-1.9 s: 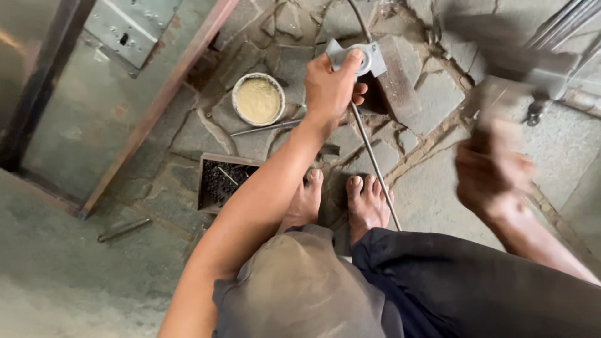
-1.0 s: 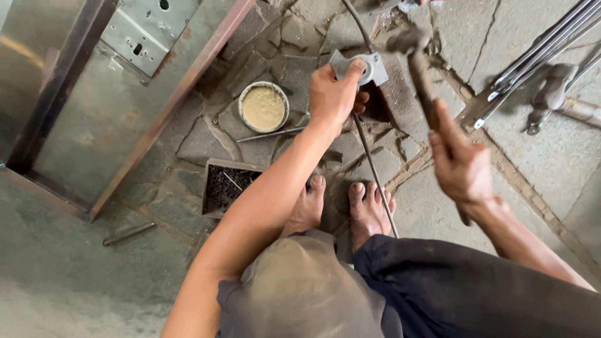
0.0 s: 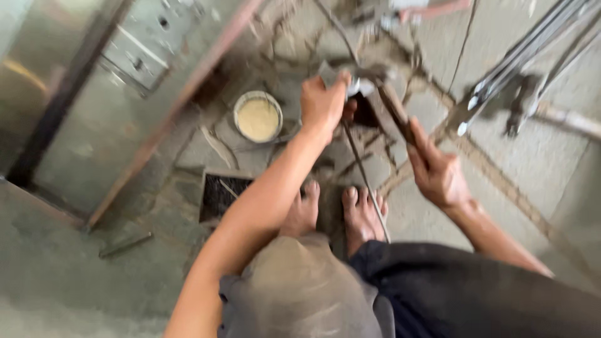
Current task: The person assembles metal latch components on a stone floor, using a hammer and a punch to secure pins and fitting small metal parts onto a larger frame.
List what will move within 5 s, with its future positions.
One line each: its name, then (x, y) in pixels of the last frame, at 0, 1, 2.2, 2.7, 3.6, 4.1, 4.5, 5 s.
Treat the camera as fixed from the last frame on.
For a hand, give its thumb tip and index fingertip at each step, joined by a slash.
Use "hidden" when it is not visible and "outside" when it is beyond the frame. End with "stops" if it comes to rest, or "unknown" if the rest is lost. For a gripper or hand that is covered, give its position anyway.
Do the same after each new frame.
wooden-handled ball-peen hammer: (396, 111) (444, 123) stops
metal latch hub with two long rods: (347, 84) (325, 103) (265, 154) (240, 133) (256, 65) (258, 58) (259, 59) (267, 51)
left hand: (346, 75)/(348, 84) (317, 27)/(342, 104) outside/(66, 131) (5, 205)/(60, 193) (148, 176)/(144, 177) (148, 174)/(145, 176) (149, 174)/(146, 175) (149, 163)/(145, 165)
right hand: (423, 154)/(431, 125) (417, 167)/(405, 164) (373, 132)/(392, 131) (340, 88)/(361, 94) (199, 26)/(202, 10) unknown

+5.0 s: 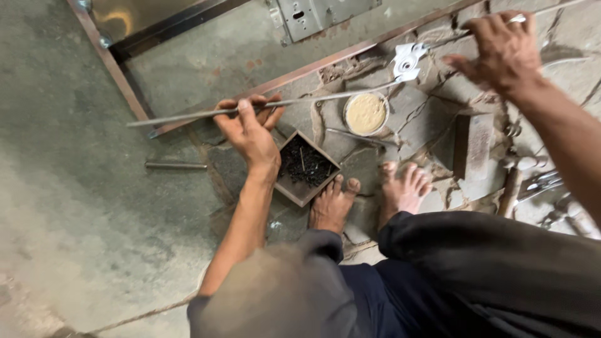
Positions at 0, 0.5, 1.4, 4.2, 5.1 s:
metal latch hub with two long rods: (407, 64) (375, 67) (318, 113) (338, 22) (344, 21)
left hand: (244, 103)/(237, 103) (211, 83)/(216, 81) (160, 118)/(170, 114) (358, 29)/outside (365, 26)/outside
right hand: (448, 55)/(462, 26) (382, 172)/(386, 165) (361, 207)/(377, 205) outside outside

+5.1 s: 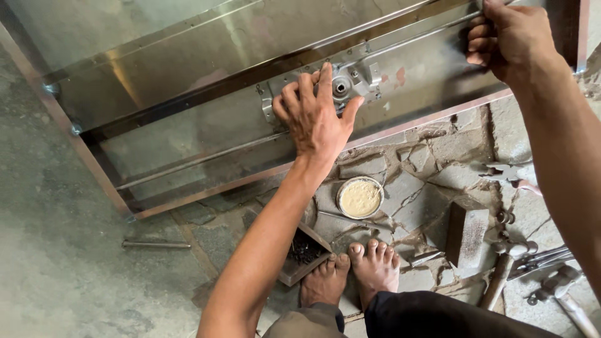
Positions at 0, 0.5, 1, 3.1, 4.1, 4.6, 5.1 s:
small metal latch clip: hidden hidden (353, 42) hidden hidden hidden (373, 77)
left hand: (363, 101)/(327, 66) (363, 100)/(327, 65) (368, 100)/(314, 61) (350, 92)/(340, 83) (338, 92)/(329, 81) (351, 94)/(335, 76) (348, 88)/(337, 78)

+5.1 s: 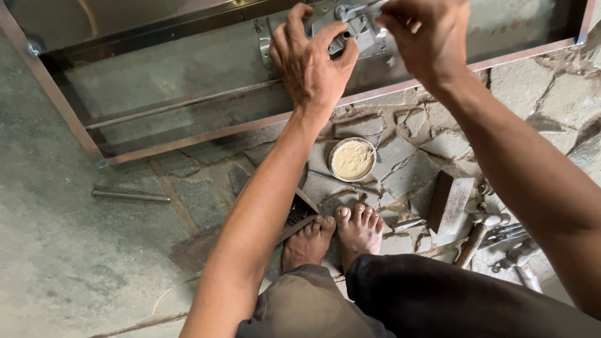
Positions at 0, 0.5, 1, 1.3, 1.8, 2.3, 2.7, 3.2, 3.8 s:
small metal latch clip: (379, 30) (360, 30) (356, 28) stops
right hand: (375, 15)/(375, 14) (365, 23)/(371, 20) (360, 25)/(371, 18) (360, 28)/(371, 25) (365, 32)/(367, 21) (366, 32)/(368, 19) (362, 29)/(359, 25) (366, 25)/(369, 20) (362, 29)/(366, 22)

